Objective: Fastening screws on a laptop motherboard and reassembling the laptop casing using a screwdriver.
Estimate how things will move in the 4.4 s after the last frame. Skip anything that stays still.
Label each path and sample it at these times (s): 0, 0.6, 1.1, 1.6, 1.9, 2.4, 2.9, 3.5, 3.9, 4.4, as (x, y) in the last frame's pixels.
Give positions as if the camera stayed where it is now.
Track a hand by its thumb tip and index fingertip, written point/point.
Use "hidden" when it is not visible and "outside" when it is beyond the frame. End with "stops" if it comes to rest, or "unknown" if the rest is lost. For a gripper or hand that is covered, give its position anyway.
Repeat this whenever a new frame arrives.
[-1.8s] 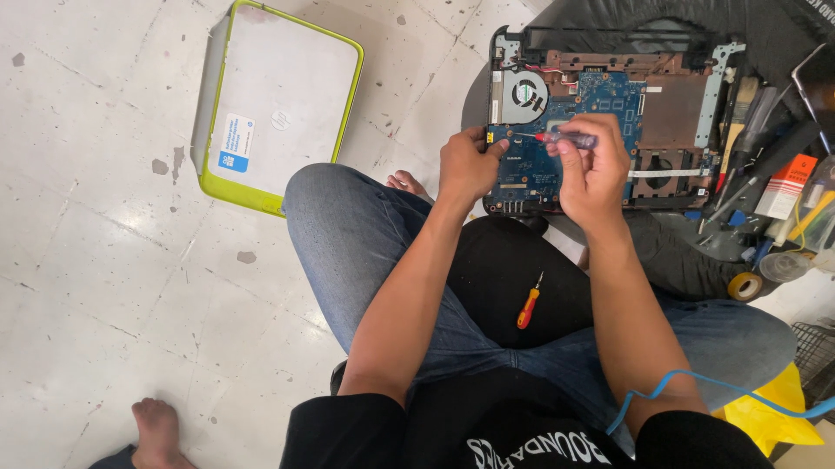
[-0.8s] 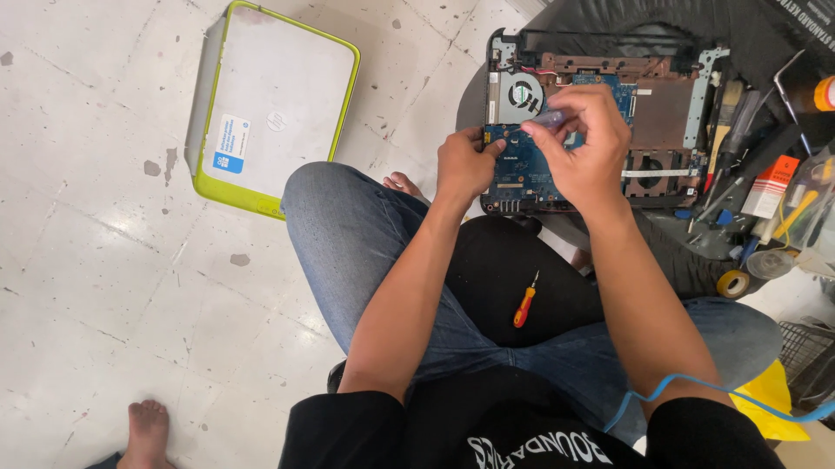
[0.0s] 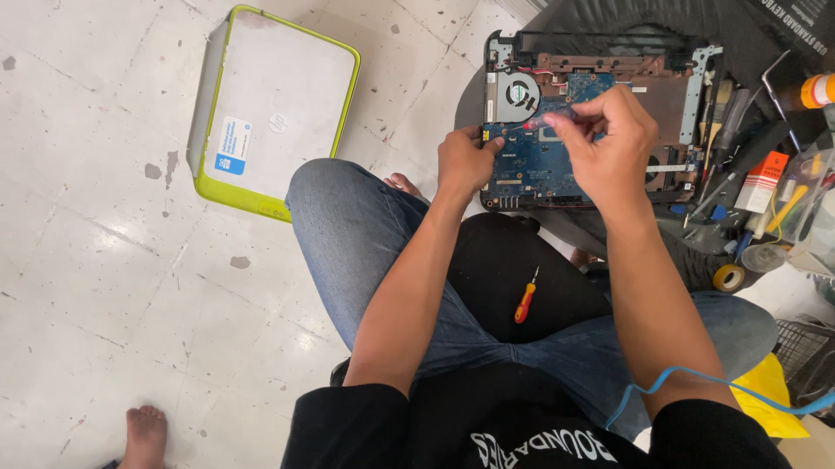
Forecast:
right hand: (546, 114)/(579, 121) (550, 120)/(559, 102) (535, 124)/(544, 104) (538, 122)/(557, 119) (552, 129)/(543, 112) (537, 124)/(556, 122) (545, 123)/(549, 113) (545, 129)/(542, 114) (538, 129)/(560, 121) (553, 125)/(554, 109)

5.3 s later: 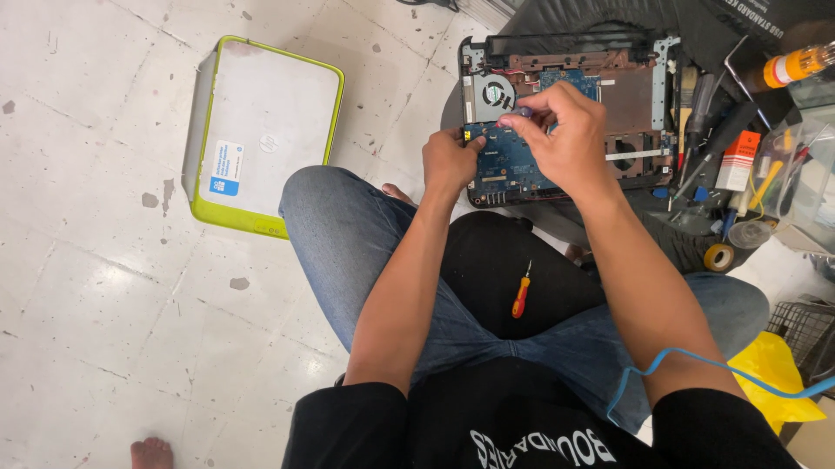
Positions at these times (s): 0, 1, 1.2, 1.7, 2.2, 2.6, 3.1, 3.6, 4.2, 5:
clear purple screwdriver with red collar: (517, 117) (768, 344) (743, 354) (666, 369) (542, 352) (522, 347) (530, 343) stops
laptop base with blue motherboard: (568, 120) (587, 117) (583, 121) (587, 127) (584, 131) (606, 122) (616, 119) (623, 127) (620, 128) (597, 105)
laptop screen panel: hidden hidden hidden (628, 402) (628, 402) (628, 402) (628, 402) (628, 402) (611, 400) (576, 398)
left hand: (482, 138)/(472, 138) (536, 111)/(513, 71) (589, 185)/(590, 139) (587, 183)/(588, 134) (573, 190)/(584, 150) (581, 188)/(600, 153) (604, 188)/(607, 144) (615, 196)/(612, 151) (606, 194)/(612, 155) (576, 177)/(585, 144)
right hand: (502, 120)/(521, 108) (766, 367)/(794, 352) (748, 378)/(764, 362) (670, 375)/(682, 374) (565, 352)/(564, 355) (549, 355)/(548, 353) (576, 363)/(581, 364) (604, 343)/(608, 352) (581, 379)/(578, 377) (567, 410)/(551, 414)

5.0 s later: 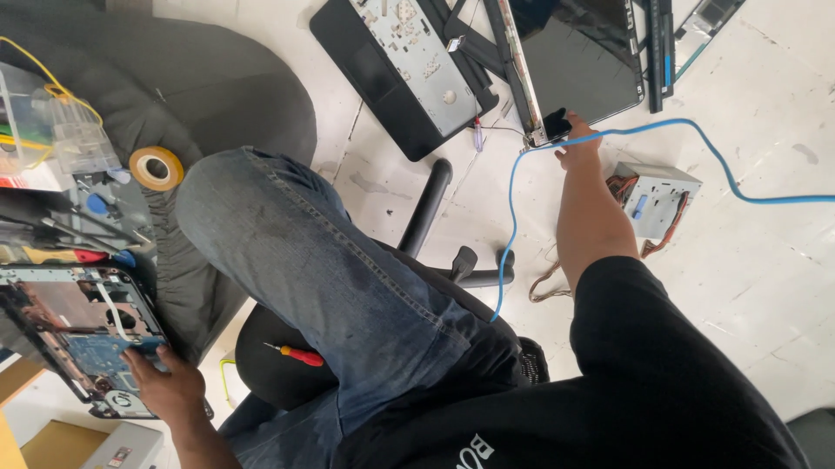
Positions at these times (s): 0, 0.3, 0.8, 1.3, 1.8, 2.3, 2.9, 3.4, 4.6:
laptop base with blue motherboard: (89, 339) (86, 340) (85, 336) (96, 324) (93, 328) (99, 326) (121, 390) (106, 352) (106, 352)
vented access cover, black with silver lining: (705, 22) (705, 22) (705, 22) (705, 22) (680, 37) (678, 55) (591, 84) (204, 155) outside
long black laptop battery: (659, 50) (659, 50) (652, 23) (660, 26) (682, 32) (689, 41) (636, 109) (309, 149) (128, 410)
laptop screen panel: (574, 55) (544, 43) stops
left hand: (160, 347)/(125, 349) (160, 349)/(127, 350) (163, 350)/(136, 345) (198, 331)/(152, 335) (203, 334)/(156, 338) (207, 334)/(160, 338) (207, 398)/(176, 385) outside/(156, 452) (171, 401)/(204, 370)
right hand: (567, 110)/(576, 123) (556, 121)/(553, 135) (646, 79)/(684, 57) (628, 73)/(673, 80) (642, 65)/(670, 84) (663, 101)/(669, 100) (626, 79)/(650, 76) (254, 82)/(266, 52) (239, 363)/(216, 347)

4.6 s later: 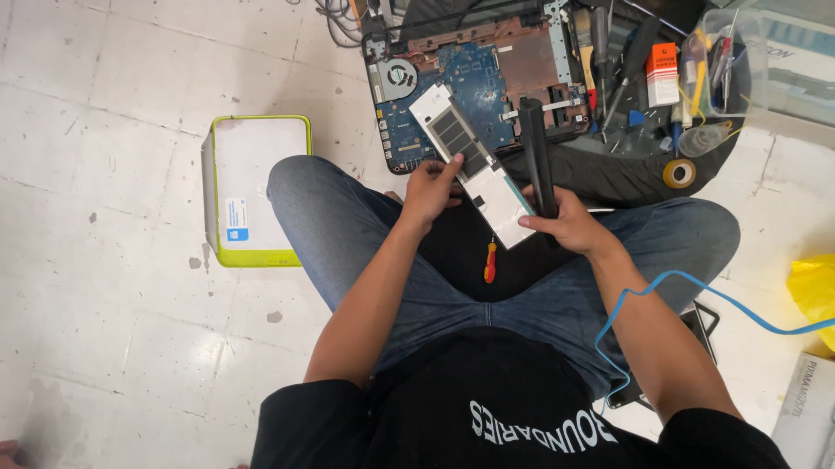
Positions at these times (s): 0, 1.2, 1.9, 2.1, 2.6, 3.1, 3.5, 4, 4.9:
laptop base with blue motherboard: (475, 86) (475, 86) (475, 86) (475, 86) (475, 86) (475, 86) (475, 86) (475, 86) (505, 101)
vented access cover, black with silver lining: (474, 165) (494, 141) (512, 138) (510, 134) (421, 63) (500, 4) (562, 95) (490, 195) (569, 158)
long black laptop battery: (538, 156) (602, 117) (660, 111) (661, 110) (624, 110) (636, 112) (705, 115) (619, 111) (618, 94)
left hand: (460, 156)/(447, 167) (446, 146)/(440, 150) (427, 136)/(416, 137) (419, 135)/(419, 134) (342, 135)/(338, 137) (409, 36)/(395, 39) (484, 33)/(482, 31) (426, 123)/(424, 126) (449, 169)/(467, 144)
right hand: (518, 224)/(521, 199) (562, 170)/(571, 167) (591, 155)/(602, 145) (589, 156)/(599, 142) (584, 161)/(587, 144) (587, 165)/(582, 139) (648, 137)/(631, 151) (599, 155)/(639, 138) (577, 152)/(583, 138)

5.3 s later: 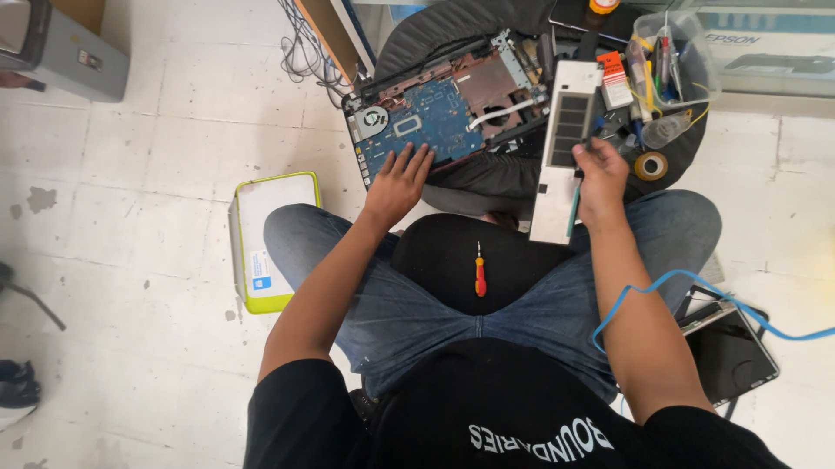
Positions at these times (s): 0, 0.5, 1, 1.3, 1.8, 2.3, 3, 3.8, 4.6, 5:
laptop base with blue motherboard: (446, 109) (433, 51) (418, 88) (442, 112) (482, 121) (486, 116) (483, 86) (452, 141) (440, 143) (405, 147)
vented access cover, black with silver lining: (565, 151) (591, 139) (599, 136) (598, 141) (592, 143) (587, 153) (604, 149) (576, 187) (518, 172) (484, 167)
left hand: (418, 174)/(433, 152) (382, 136)/(386, 111) (376, 143)/(372, 128) (407, 168)/(406, 160) (444, 178)/(441, 169) (450, 177)/(448, 164) (448, 140)/(447, 129) (435, 189)/(433, 182) (416, 190)/(407, 190) (469, 204)/(464, 188)
right hand: (574, 145)/(582, 138) (603, 138)/(609, 134) (613, 135)/(617, 131) (609, 140)/(614, 133) (602, 142)/(604, 136) (600, 150)/(599, 140) (610, 148)/(605, 146) (582, 170)/(583, 163) (526, 165)/(527, 148) (499, 167)/(502, 153)

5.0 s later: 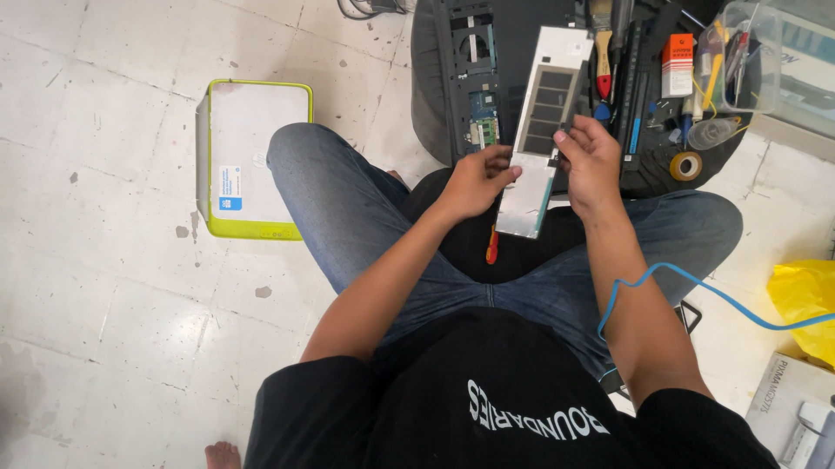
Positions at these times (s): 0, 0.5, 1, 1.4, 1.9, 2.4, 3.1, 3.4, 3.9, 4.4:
vented access cover, black with silver lining: (544, 132) (546, 90) (513, 100) (482, 93) stops
left hand: (519, 169)/(513, 149) (521, 88)/(530, 77) (461, 74)/(471, 43) (447, 109)/(435, 100) (461, 116)/(437, 105) (465, 133)/(440, 119) (479, 153)/(467, 139) (476, 153)/(466, 139) (477, 168)/(463, 147) (464, 131)/(445, 130)
right hand: (559, 135)/(565, 120) (610, 113)/(569, 112) (524, 135)/(533, 112) (496, 129)/(506, 107) (494, 125)/(503, 104) (494, 126)/(506, 108) (500, 154)/(508, 126) (507, 173)/(514, 138) (506, 175)/(511, 138) (507, 175)/(501, 142)

